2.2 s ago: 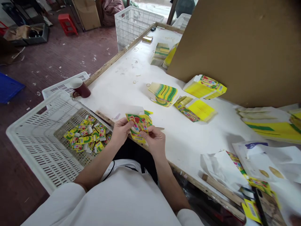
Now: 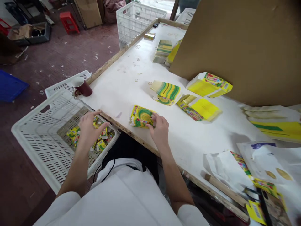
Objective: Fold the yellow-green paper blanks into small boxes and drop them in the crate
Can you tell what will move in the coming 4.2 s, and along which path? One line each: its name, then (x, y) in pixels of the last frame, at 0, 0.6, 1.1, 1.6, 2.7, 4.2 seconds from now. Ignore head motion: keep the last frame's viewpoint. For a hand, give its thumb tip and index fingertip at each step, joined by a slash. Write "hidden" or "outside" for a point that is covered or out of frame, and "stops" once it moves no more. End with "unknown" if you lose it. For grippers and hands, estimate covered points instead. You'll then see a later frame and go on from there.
yellow-green paper box blank: (144, 116) (134, 122) (139, 122) (140, 123) (142, 127) hidden
yellow-green paper box blank: hidden (147, 115) (147, 115) (147, 115) (147, 115) (129, 121)
left hand: (108, 122)/(100, 114) (139, 124)/(135, 113) (135, 121)/(136, 116) (129, 129)/(129, 103) (139, 135)/(140, 120) (126, 116)/(137, 115)
right hand: (148, 123)/(151, 115) (135, 136)/(139, 124) (143, 129)/(143, 127) (150, 129)/(146, 127) (146, 130)/(145, 119) (132, 139)/(138, 125)

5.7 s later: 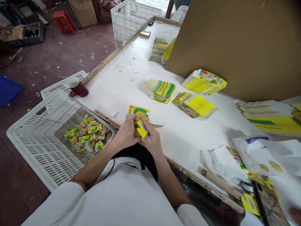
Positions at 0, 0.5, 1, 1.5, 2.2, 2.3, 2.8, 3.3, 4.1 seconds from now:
yellow-green paper box blank: (140, 127) (139, 128) (90, 117) hidden hidden hidden hidden hidden hidden
yellow-green paper box blank: (139, 111) (139, 111) (140, 115) (118, 125) (132, 125) (128, 131) (133, 134) (129, 134) (119, 127)
left hand: (139, 134)/(139, 119) (136, 134)/(137, 121) (99, 121)/(88, 109) (120, 121)/(132, 117) (128, 128)/(123, 108) (134, 139)/(128, 111) (135, 140)/(137, 125) (133, 139)/(131, 124) (122, 132)/(120, 115)
right hand: (142, 129)/(143, 116) (142, 134)/(138, 128) (147, 122)/(146, 115) (125, 147)/(132, 130) (143, 129)/(137, 127) (141, 132)/(134, 130) (136, 128)/(134, 118) (132, 138)/(126, 131) (132, 132)/(136, 116)

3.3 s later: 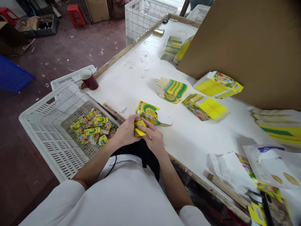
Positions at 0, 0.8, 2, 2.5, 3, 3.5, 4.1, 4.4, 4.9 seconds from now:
yellow-green paper box blank: (140, 128) (129, 121) hidden hidden hidden hidden hidden hidden hidden
yellow-green paper box blank: (149, 110) (149, 110) (136, 117) (146, 113) (152, 125) (149, 122) (145, 119) (109, 114) hidden
yellow-green paper box blank: hidden hidden (153, 105) (153, 105) (153, 105) (153, 105) (153, 105) (153, 105) (155, 112)
left hand: (141, 135)/(140, 119) (130, 127)/(130, 110) (141, 116)/(138, 113) (142, 115)/(141, 106) (149, 132)/(154, 115) (146, 128)/(148, 113) (143, 126)/(145, 114) (114, 122)/(109, 105) (150, 124)/(154, 109)
right hand: (141, 133)/(136, 125) (141, 127)/(146, 112) (141, 128)/(143, 116) (155, 121)/(152, 117) (155, 122)/(159, 110) (153, 124)/(151, 112) (147, 126)/(147, 117) (150, 120)/(154, 106) (156, 121)/(152, 114)

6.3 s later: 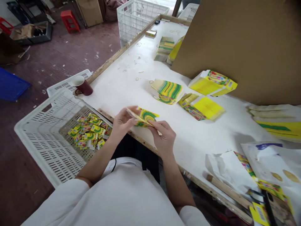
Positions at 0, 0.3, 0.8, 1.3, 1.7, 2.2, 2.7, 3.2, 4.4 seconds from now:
yellow-green paper box blank: (140, 119) (141, 125) (143, 132) (141, 125) (136, 124) hidden hidden hidden hidden
yellow-green paper box blank: (149, 116) (149, 116) (149, 116) (149, 116) (149, 116) (148, 118) (144, 118) (136, 120) (140, 123)
left hand: (136, 122)/(135, 108) (142, 136)/(142, 114) (142, 139)/(147, 126) (139, 133)/(138, 119) (134, 130)/(132, 117) (115, 125)/(111, 116) (136, 125)/(127, 110) (137, 120)/(141, 117) (128, 129)/(126, 103)
right hand: (150, 125)/(146, 123) (145, 131)/(150, 120) (148, 130)/(139, 116) (144, 132)/(146, 117) (140, 129)/(143, 119) (152, 126)/(156, 116) (151, 128)/(155, 121) (140, 128)/(146, 125) (150, 128)/(146, 127)

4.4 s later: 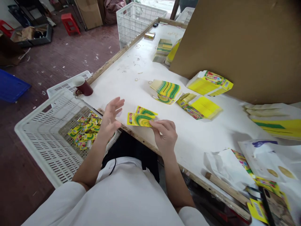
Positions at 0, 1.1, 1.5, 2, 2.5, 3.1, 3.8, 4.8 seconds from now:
yellow-green paper box blank: (140, 121) (140, 128) (139, 130) hidden hidden hidden hidden hidden
yellow-green paper box blank: (147, 113) (147, 113) (147, 113) (145, 115) (134, 118) (135, 122) (142, 130) (140, 124)
left hand: (127, 126)/(126, 102) (140, 136)/(140, 119) (137, 134)/(140, 119) (112, 123)/(104, 111) (134, 112)/(140, 110) (132, 119)/(131, 114) (143, 137)/(146, 116) (138, 131)/(140, 118)
right hand: (149, 126)/(145, 125) (142, 132)/(136, 124) (141, 137)/(135, 131) (153, 124)/(153, 117) (138, 136)/(144, 122) (147, 127)/(142, 123) (149, 127)/(139, 120) (142, 133)/(139, 124)

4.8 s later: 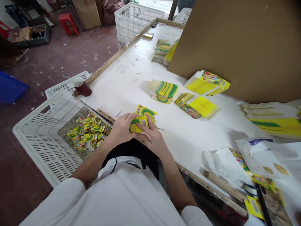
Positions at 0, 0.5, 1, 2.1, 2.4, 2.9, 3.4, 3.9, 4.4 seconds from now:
yellow-green paper box blank: (139, 124) (118, 117) hidden hidden hidden hidden hidden hidden hidden
yellow-green paper box blank: (147, 112) (147, 112) (142, 117) (140, 127) (143, 132) (142, 126) (142, 125) (142, 129) (105, 117)
left hand: (137, 132)/(139, 118) (120, 125)/(117, 113) (140, 132)/(133, 113) (140, 138)/(142, 119) (142, 140)/(146, 127) (140, 135)/(140, 121) (140, 133)/(141, 119) (141, 135)/(143, 121) (114, 124)/(106, 112)
right hand: (141, 134)/(137, 124) (143, 127)/(149, 113) (144, 131)/(151, 118) (144, 132)/(151, 118) (146, 127)/(140, 117) (148, 128)/(155, 112) (144, 132)/(154, 114) (144, 137)/(140, 131) (148, 126)/(153, 114)

